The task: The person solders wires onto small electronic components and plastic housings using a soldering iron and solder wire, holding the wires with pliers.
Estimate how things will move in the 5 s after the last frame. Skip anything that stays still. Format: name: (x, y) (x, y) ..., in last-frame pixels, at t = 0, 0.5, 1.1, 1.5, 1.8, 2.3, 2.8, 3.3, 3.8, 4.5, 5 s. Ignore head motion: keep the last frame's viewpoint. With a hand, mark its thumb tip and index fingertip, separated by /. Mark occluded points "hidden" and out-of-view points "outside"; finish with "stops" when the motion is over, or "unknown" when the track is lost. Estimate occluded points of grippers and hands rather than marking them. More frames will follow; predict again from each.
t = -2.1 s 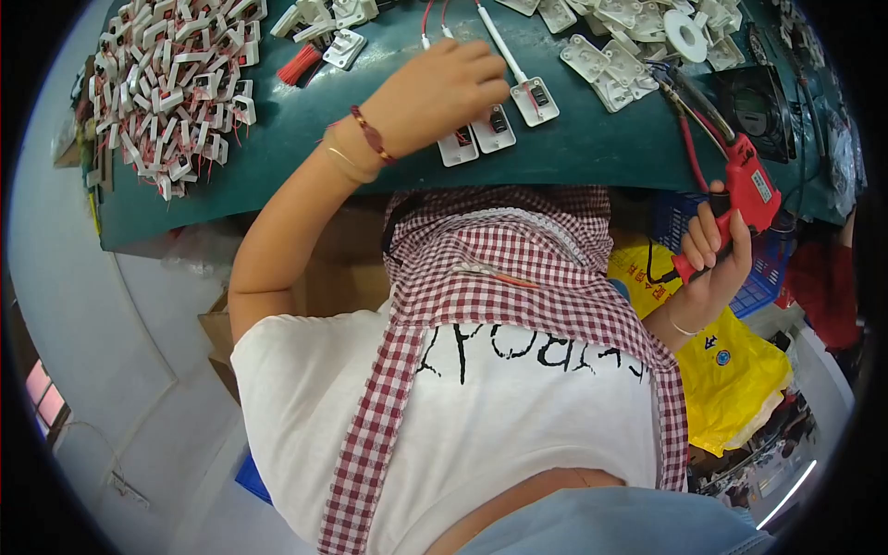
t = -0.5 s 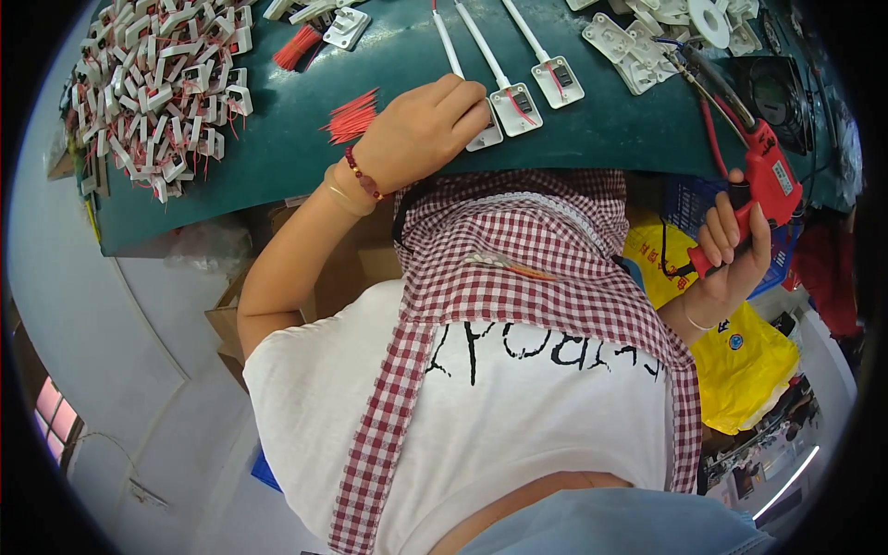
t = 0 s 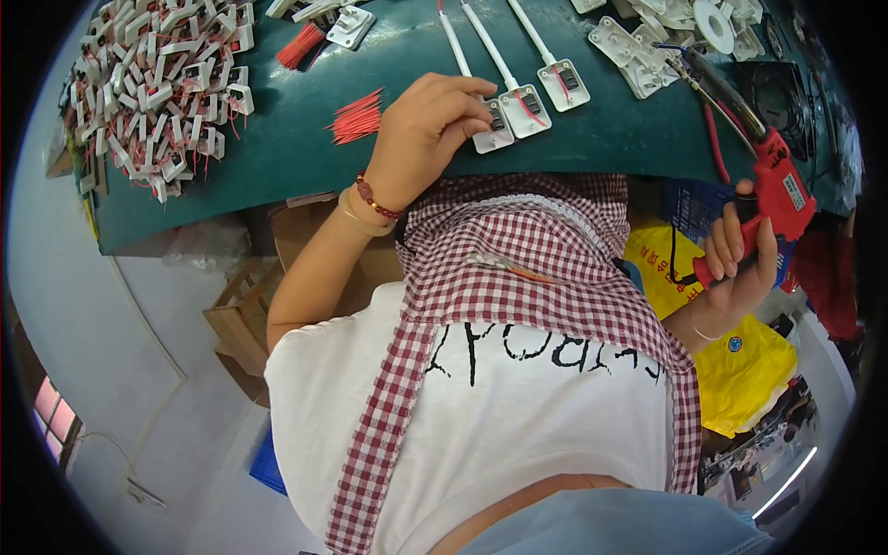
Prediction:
red soldering gun: (778, 183) (748, 182) (700, 138) (691, 131) (690, 136) (705, 137) (716, 138) (731, 143) (756, 155) (748, 152) (742, 148)
white plastic housing with stem: (490, 128) (513, 127) (506, 123) stops
left hand: (482, 126)/(481, 117) (495, 118)/(494, 112) (497, 128)/(494, 119) (489, 125)/(486, 118) (492, 129)/(487, 120) (494, 128)/(490, 121) (434, 98)/(434, 87) (406, 86)/(403, 76) (534, 109)/(534, 99) (523, 101)/(518, 94) (520, 98)/(516, 92)
right hand: (767, 215)/(740, 179) (751, 229)/(711, 192) (700, 185)/(667, 181) (691, 180)/(663, 181) (691, 184)/(663, 183) (704, 183)/(667, 173) (718, 182)/(680, 169) (730, 186)/(692, 170) (752, 195)/(718, 171) (744, 190)/(706, 171) (739, 189)/(702, 169)

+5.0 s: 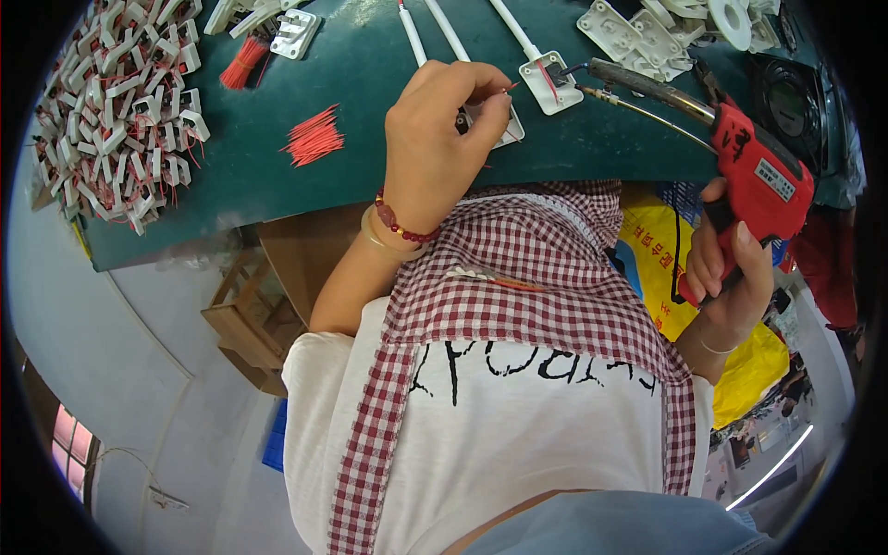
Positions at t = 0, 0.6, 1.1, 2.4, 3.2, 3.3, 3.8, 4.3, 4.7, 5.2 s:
red soldering gun: (758, 169) (733, 162) (720, 158) (765, 164) (817, 196) (816, 196) (808, 193) (754, 163) (743, 158) (739, 164)
white plastic housing with stem: (551, 83) (551, 83) (551, 83) (551, 83) (552, 96) (555, 95) (548, 97) (537, 101) stops
short red wire: (506, 89) (497, 110) hidden (486, 119) hidden hidden hidden hidden hidden hidden
left hand: (502, 98)/(496, 91) (487, 113)/(485, 111) (480, 118)/(481, 115) (477, 120)/(485, 106) (518, 91)/(540, 84) (514, 102)/(538, 93) (531, 91)/(535, 75) (517, 91)/(517, 84) unknown
right hand: (749, 218)/(709, 183) (722, 219)/(682, 189) (708, 216)/(674, 195) (750, 212)/(709, 178) (800, 233)/(773, 188) (800, 230)/(772, 187) (794, 235)/(763, 190) (745, 216)/(707, 185) (733, 210)/(701, 191) (726, 218)/(701, 203)

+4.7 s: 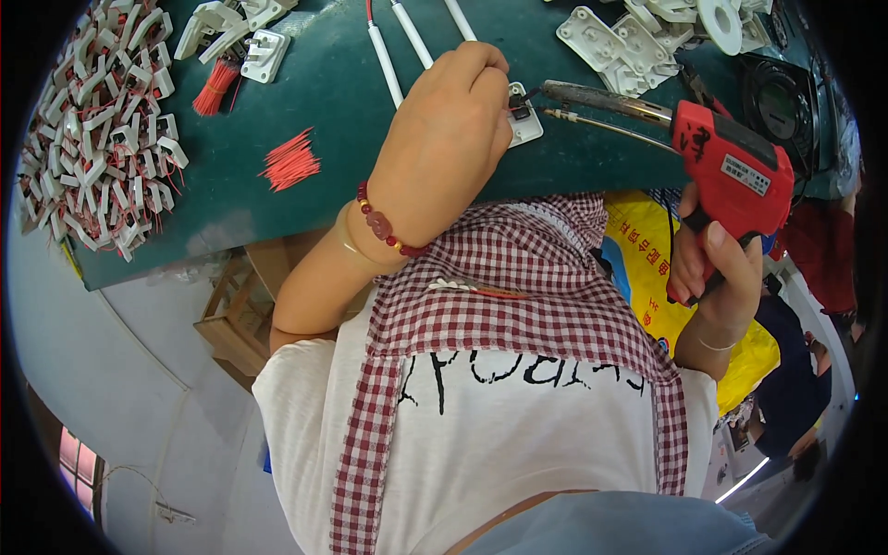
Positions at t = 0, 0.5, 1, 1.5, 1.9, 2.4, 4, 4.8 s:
red soldering gun: (730, 166) (726, 173) (739, 174) (752, 176) (773, 172) (759, 194) (670, 193) (653, 155)
short red wires: hidden hidden hidden hidden hidden (356, 123) (431, 163) hidden
right hand: (718, 222)/(685, 199) (711, 230)/(686, 211) (727, 226)/(688, 193) (742, 233)/(707, 190) (760, 227)/(717, 179) (741, 252)/(699, 201) (653, 256)/(624, 231) (627, 226)/(615, 259)

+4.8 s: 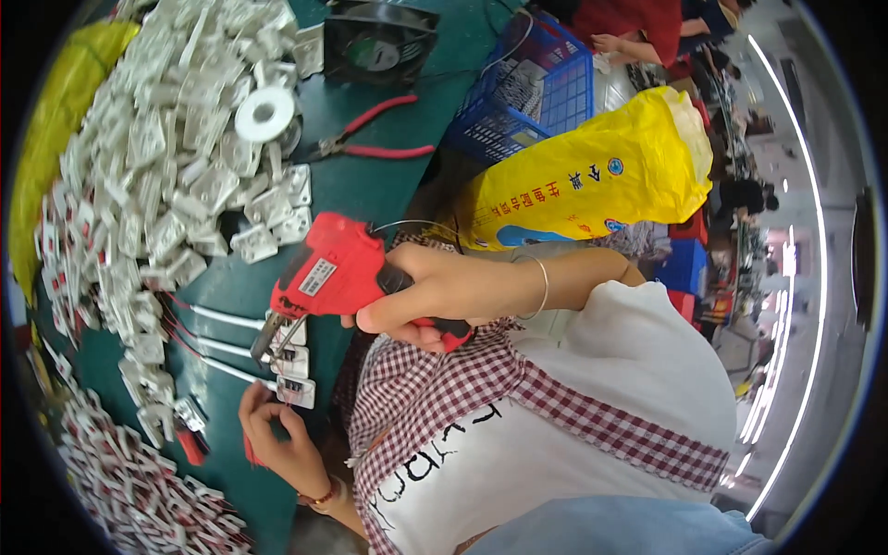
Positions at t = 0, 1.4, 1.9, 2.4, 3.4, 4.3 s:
red soldering gun: (330, 269) (410, 186) (384, 222) (361, 230) (367, 231) (373, 229)
left hand: (281, 410)/(281, 410) (287, 362)/(279, 364) (290, 360)/(284, 362) (297, 360)/(291, 363) unknown
right hand: (366, 325)/(405, 333) (450, 229)/(418, 233) (422, 264)/(406, 265) (399, 279)/(403, 273) (405, 275)/(398, 271) (409, 273)/(402, 268)

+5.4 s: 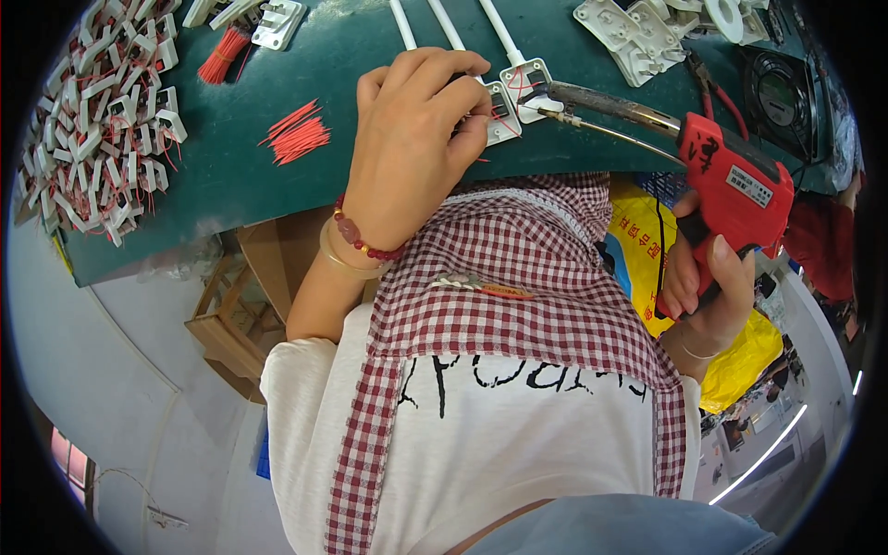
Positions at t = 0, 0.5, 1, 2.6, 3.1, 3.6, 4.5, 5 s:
red soldering gun: (734, 178) (748, 179) (745, 174) (742, 160) (740, 166) (748, 172) (746, 174) (739, 175)
short red wires: hidden (496, 115) (487, 109) (536, 102) hidden hidden (536, 102) hidden
right hand: (727, 230)/(683, 200) (742, 230)/(698, 192) (739, 222)/(697, 188) (736, 212)/(696, 191) (736, 218)/(700, 203) (742, 222)/(703, 198) (738, 222)/(699, 195) (729, 224)/(695, 205)

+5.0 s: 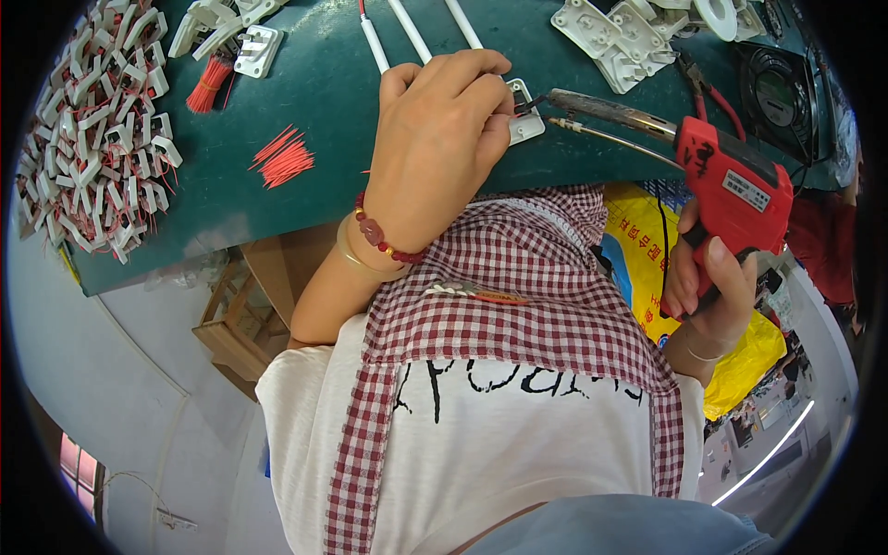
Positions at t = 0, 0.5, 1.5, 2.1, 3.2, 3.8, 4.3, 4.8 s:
red soldering gun: (731, 183) (745, 188) (755, 190) hidden (798, 222) hidden hidden (843, 215)
white plastic housing with stem: hidden hidden (432, 146) (417, 144) (423, 130) (440, 120) (403, 205) (30, 256)
white plastic housing with stem: hidden hidden (468, 130) (470, 130) (469, 127) (465, 117) (436, 195) (26, 251)
white plastic housing with stem: hidden hidden (513, 111) (513, 111) (514, 106) (499, 102) (491, 172) hidden
right hand: (719, 237)/(685, 215) (731, 240)/(695, 204) (747, 240)/(707, 201) unknown

